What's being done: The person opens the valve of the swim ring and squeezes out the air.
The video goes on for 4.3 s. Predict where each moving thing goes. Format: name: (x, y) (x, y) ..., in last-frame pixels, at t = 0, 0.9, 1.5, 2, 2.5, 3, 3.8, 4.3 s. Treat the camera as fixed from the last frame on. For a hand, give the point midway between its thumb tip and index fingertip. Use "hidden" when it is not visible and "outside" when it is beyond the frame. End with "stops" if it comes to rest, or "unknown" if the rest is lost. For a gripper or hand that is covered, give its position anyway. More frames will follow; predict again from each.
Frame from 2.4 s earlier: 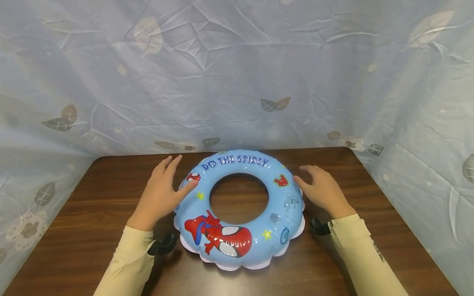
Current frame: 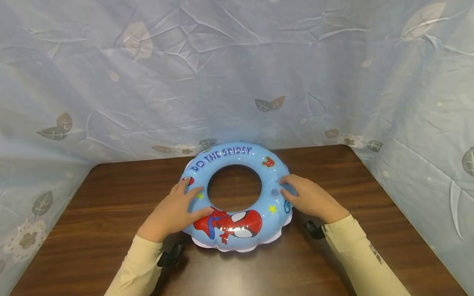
left hand: (207, 198) (204, 192) (209, 197) (211, 197) (212, 195) (215, 203) (212, 200) (203, 189)

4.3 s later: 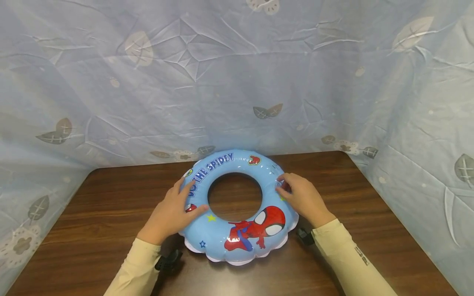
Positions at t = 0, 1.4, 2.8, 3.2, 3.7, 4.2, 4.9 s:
right hand: (276, 187) (276, 187) (277, 187) (279, 185) (283, 181) (286, 181) (262, 199)

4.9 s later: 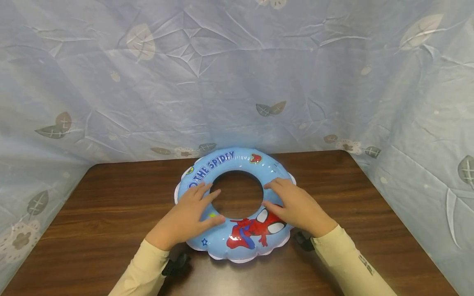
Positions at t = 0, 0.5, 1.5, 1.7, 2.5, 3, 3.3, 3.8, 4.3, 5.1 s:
left hand: (221, 204) (229, 223) (231, 225) stops
right hand: (264, 197) (253, 220) (252, 224) stops

